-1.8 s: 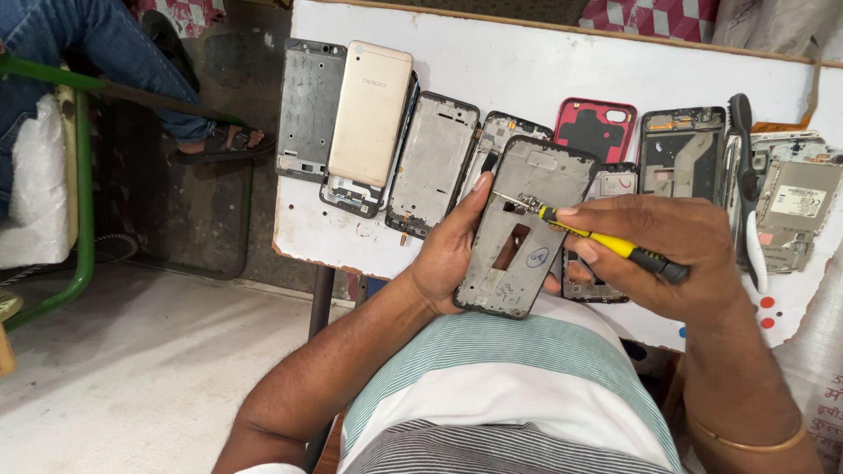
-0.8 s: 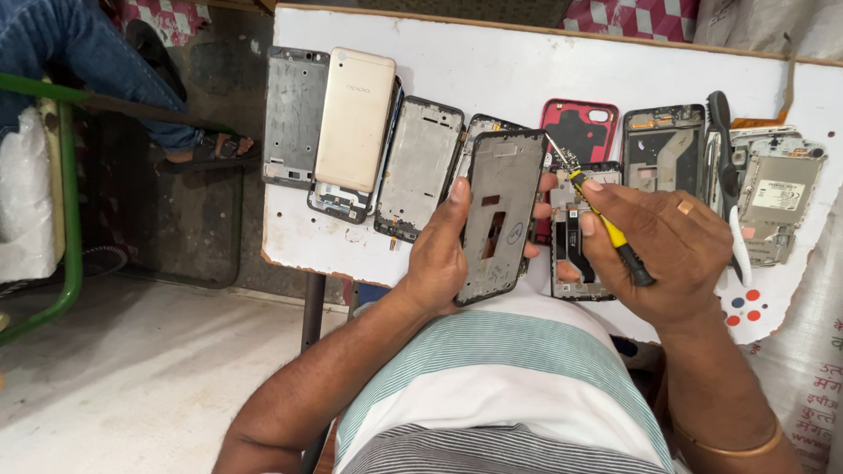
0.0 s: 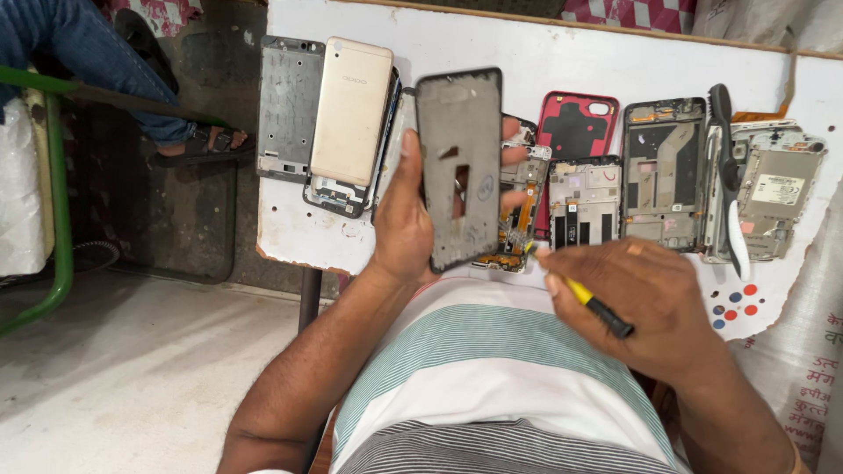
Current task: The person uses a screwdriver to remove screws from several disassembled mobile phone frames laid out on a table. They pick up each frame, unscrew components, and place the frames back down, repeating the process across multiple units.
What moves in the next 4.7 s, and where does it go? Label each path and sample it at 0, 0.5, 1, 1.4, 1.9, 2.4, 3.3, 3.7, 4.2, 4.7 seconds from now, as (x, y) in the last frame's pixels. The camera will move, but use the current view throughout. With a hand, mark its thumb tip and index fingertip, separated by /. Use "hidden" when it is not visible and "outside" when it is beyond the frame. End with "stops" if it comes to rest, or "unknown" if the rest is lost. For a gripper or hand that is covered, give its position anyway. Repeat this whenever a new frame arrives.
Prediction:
gray phone midframe with blue marking: (461, 169) (496, 196) (487, 198) (499, 211) (506, 210) (482, 192) (493, 207) (513, 218) (497, 197) (450, 156)
yellow and black screwdriver: (574, 287) (536, 320) (522, 320) (537, 259) (551, 213) (598, 234) (582, 211) (543, 240) (551, 253) (545, 321)
left hand: (405, 137)/(485, 107) (442, 140)/(529, 148) (433, 150)/(522, 150) (452, 160)/(538, 158) (461, 167)/(523, 162) (434, 163)/(496, 125) (444, 162)/(531, 157) (469, 174)/(548, 177) (441, 163)/(529, 151) (375, 145)/(473, 99)
right hand: (549, 282)/(545, 259) (522, 331)/(506, 305) (506, 323)/(497, 302) (519, 253)/(513, 226) (535, 207)/(538, 178) (570, 229)/(568, 199) (566, 201)/(570, 171) (527, 222)/(534, 194) (530, 253)/(533, 219) (524, 326)/(514, 299)

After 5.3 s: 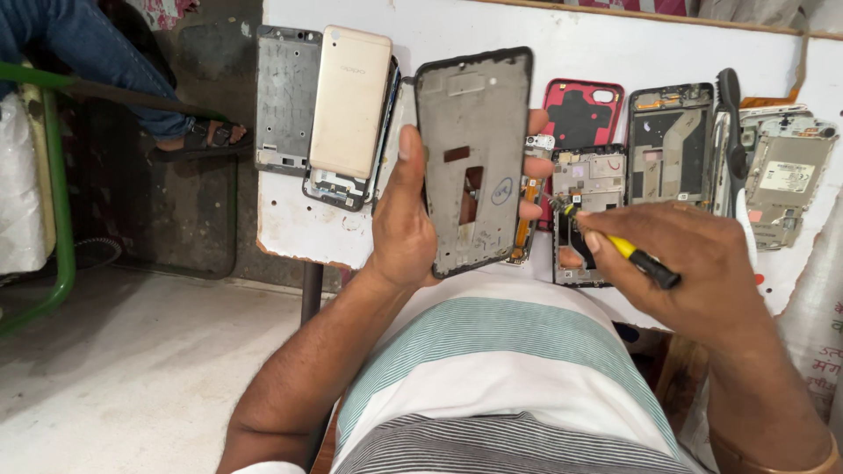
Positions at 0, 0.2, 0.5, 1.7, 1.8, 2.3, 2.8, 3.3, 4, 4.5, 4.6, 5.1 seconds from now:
gray phone midframe with blue marking: (474, 162) (429, 141) (429, 145) (513, 216) (517, 226) (535, 230) (474, 141) (491, 162) (444, 138) (435, 140) (438, 146) (511, 206)
yellow and black screwdriver: (615, 241) (625, 274) (574, 290) (624, 226) (642, 228) (620, 241) (538, 320) (614, 273) (659, 262) (591, 278) (581, 283) (569, 221)
left hand: (396, 132)/(501, 101) (364, 118)/(450, 68) (359, 121)/(437, 73) (462, 153)/(567, 170) (471, 164)/(568, 169) (491, 176)/(576, 200) (394, 116)/(505, 90) (431, 154)/(504, 111) (370, 115)/(478, 83) (361, 118)/(451, 74) (368, 121)/(456, 82) (456, 159)/(532, 158)
right hand: (597, 247)/(591, 219) (598, 265)/(601, 240) (557, 279)/(556, 255) (600, 206)/(607, 185) (611, 212)/(620, 192) (588, 227)/(591, 205) (515, 322)/(507, 297) (588, 275)/(577, 259) (641, 262)/(642, 237) (574, 277)/(582, 251) (562, 278)/(567, 255) (555, 206)/(559, 180)

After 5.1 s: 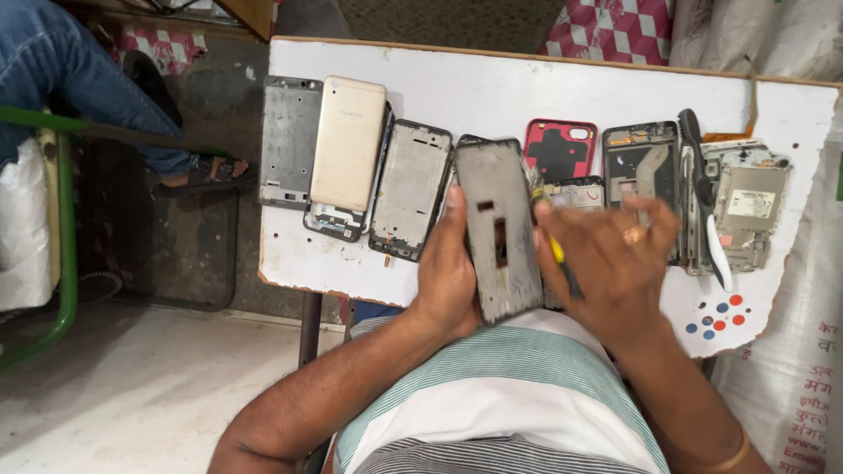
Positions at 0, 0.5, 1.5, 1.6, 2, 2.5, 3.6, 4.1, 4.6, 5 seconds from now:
gray phone midframe with blue marking: (499, 230) (503, 237) (472, 187) (480, 190) (493, 199) (470, 184) (453, 211) (484, 232) (486, 225) (460, 194)
yellow and black screwdriver: (553, 244) (605, 232) (523, 337) (528, 329) (533, 315) (558, 308) (587, 270) stops
black and white toothbrush: (703, 198) (703, 198) (703, 198) (703, 198) (703, 198) (703, 198) (703, 198) (714, 187) (593, 218) (568, 261)
left hand: (447, 189)/(517, 185) (448, 186)/(554, 200) (406, 159)/(502, 152) (414, 164)/(505, 153) (434, 215)/(492, 135) (429, 172)/(496, 148) (397, 173)/(471, 156) (435, 175)/(516, 172) (449, 178)/(481, 120) (399, 141)/(443, 86)
right hand: (540, 230)/(542, 206) (583, 223)/(586, 205) (510, 344)/(500, 319) (514, 337)/(507, 319) (504, 319)/(506, 303) (532, 318)/(530, 295) (661, 281)/(642, 252) (717, 225)/(729, 210) (615, 245)/(605, 218) (599, 283)/(575, 256)

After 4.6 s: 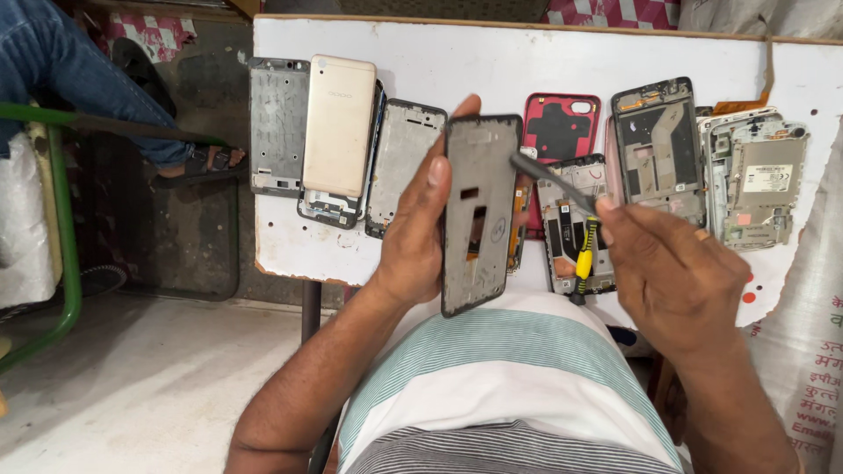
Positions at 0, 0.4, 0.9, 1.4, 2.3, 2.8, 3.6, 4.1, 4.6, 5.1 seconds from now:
gray phone midframe with blue marking: (479, 213) (452, 182) (458, 186) (462, 178) (497, 232) (469, 209) (507, 177) (476, 198) (390, 157) (428, 197)
black and white toothbrush: (590, 204) (565, 249) (576, 209) (511, 296) (561, 174) (646, 169) (560, 220) (530, 260) (492, 308) (557, 251)
left hand: (439, 165)/(472, 103) (385, 128)/(430, 68) (398, 120)/(446, 76) (398, 119)/(435, 72) (445, 163)/(498, 124) (413, 144)/(459, 93) (540, 223)/(501, 137) (480, 235)/(455, 122) (298, 132)/(361, 66) (355, 142)/(446, 105)
right hand: (615, 230)/(604, 203) (598, 270)/(574, 243) (605, 230)/(588, 208) (551, 313)/(532, 294) (598, 202)/(573, 176) (654, 196)/(664, 165) (600, 256)/(568, 217) (577, 313)/(554, 267) (543, 335)/(505, 294) (609, 268)/(569, 242)

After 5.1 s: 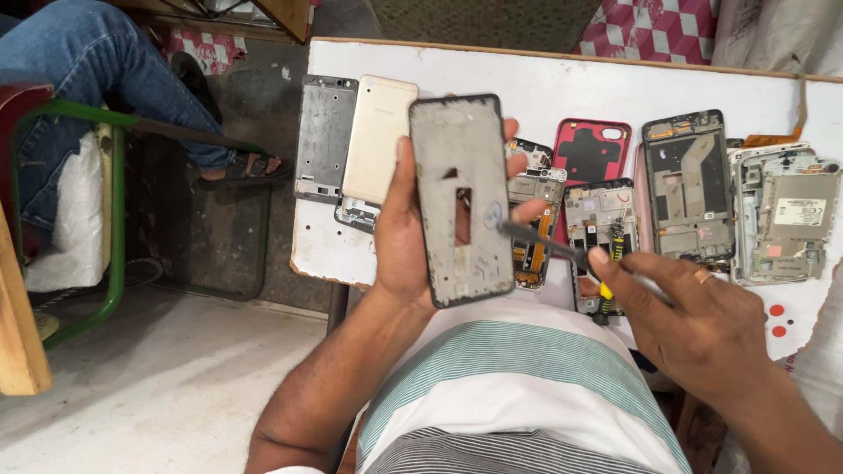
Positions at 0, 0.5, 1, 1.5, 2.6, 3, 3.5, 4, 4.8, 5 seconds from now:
gray phone midframe with blue marking: (461, 200) (516, 253) (471, 225) (472, 223) (518, 261) (524, 266) (518, 256) (513, 251) (483, 197) (498, 206)
yellow and black screwdriver: (610, 279) (610, 279) (610, 279) (610, 279) (657, 286) (569, 280) (600, 260) (625, 247) (600, 335) (613, 348)
black and white toothbrush: (585, 259) (581, 181) (686, 184) (708, 198) (723, 213) stops
left hand: (397, 144)/(485, 113) (485, 177)/(573, 198) (422, 162)/(505, 150) (420, 167)/(499, 154) (471, 191)/(524, 159) (483, 206)/(531, 160) (477, 207)/(514, 159) (473, 203)/(507, 153) (424, 143)/(471, 95) (440, 143)/(490, 103)
right hand: (634, 282)/(596, 253) (620, 204)/(588, 185) (710, 227)/(706, 193) (685, 271)/(669, 253) (637, 277)/(669, 272) (550, 276)/(565, 260) (582, 247)/(587, 243) (609, 238)/(607, 237) (587, 332)/(582, 334) (598, 345)/(586, 349)

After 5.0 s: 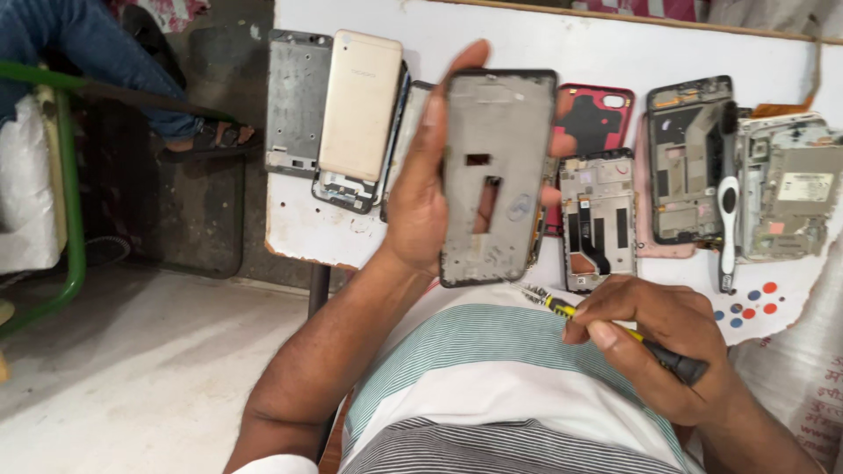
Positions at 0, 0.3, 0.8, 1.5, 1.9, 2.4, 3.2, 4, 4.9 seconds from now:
gray phone midframe with blue marking: (495, 178) (507, 189) (525, 216) (530, 209) (519, 202) (471, 182) (481, 197) (507, 223) (532, 245)
yellow and black screwdriver: (616, 330) (573, 331) (576, 270) (569, 234) (612, 213) (647, 289) (620, 279) (616, 235) (630, 235)
left hand: (431, 105)/(487, 60) (454, 113)/(506, 81) (480, 132)/(529, 114) (481, 127)/(534, 105) (472, 128)/(518, 93) (407, 109)/(454, 68) (420, 122)/(475, 86) (456, 136)/(526, 109) (495, 157)/(575, 143)
right hand: (599, 327)/(586, 330) (558, 335)/(547, 334) (556, 262)/(561, 253) (547, 226)/(553, 217) (587, 194)/(589, 192) (630, 285)/(599, 289) (599, 275)/(598, 239) (595, 224)/(602, 197) (595, 232)/(595, 224)

